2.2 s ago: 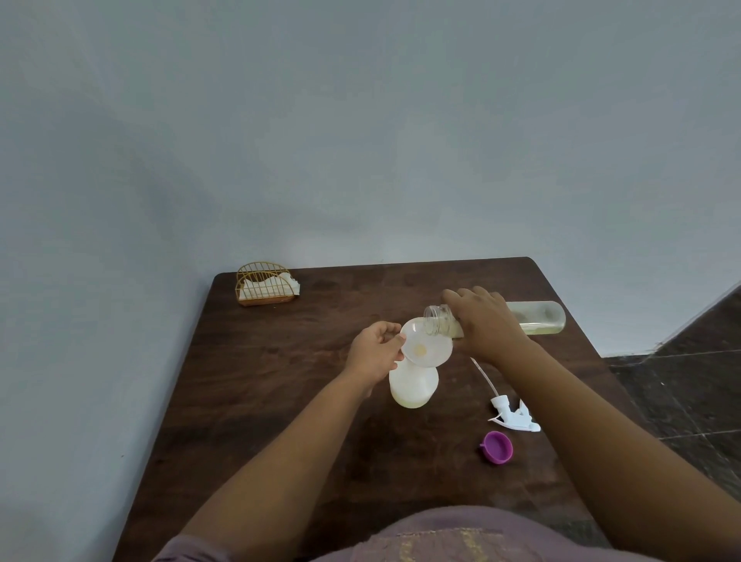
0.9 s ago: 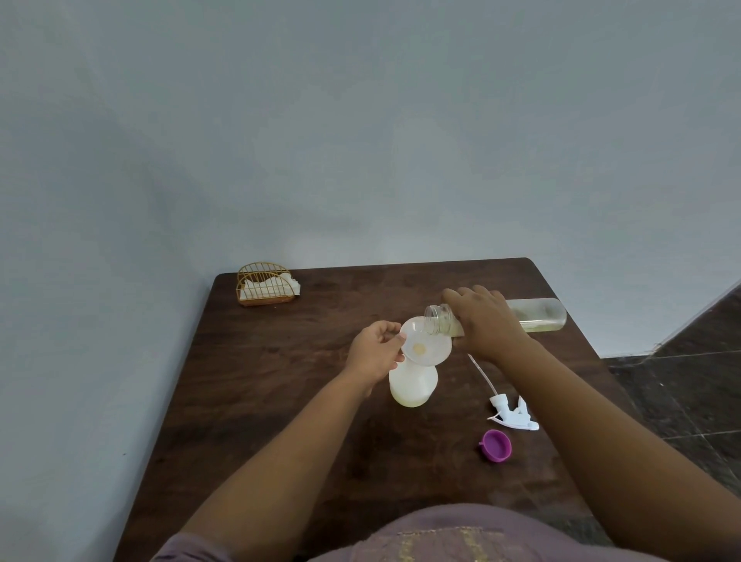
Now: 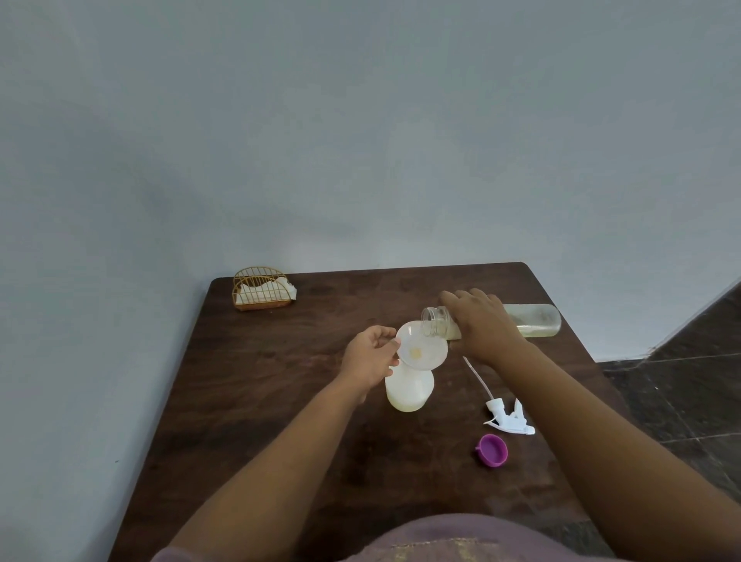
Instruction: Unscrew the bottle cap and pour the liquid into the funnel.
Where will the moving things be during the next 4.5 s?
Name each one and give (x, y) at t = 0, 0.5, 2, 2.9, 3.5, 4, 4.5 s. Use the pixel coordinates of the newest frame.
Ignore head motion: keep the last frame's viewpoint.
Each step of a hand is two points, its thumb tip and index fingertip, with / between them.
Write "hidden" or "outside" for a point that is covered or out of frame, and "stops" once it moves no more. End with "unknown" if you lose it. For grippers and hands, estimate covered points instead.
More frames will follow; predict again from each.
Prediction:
clear bottle of yellow liquid: (491, 321) (487, 326) (492, 322) (495, 321) (490, 326) (486, 335) (492, 359)
right hand: (443, 338)/(446, 310) (444, 340)/(444, 312) (443, 338)/(443, 311) (450, 339)/(445, 311) (445, 342)/(449, 316) (461, 328)/(462, 296) (478, 344)/(488, 322)

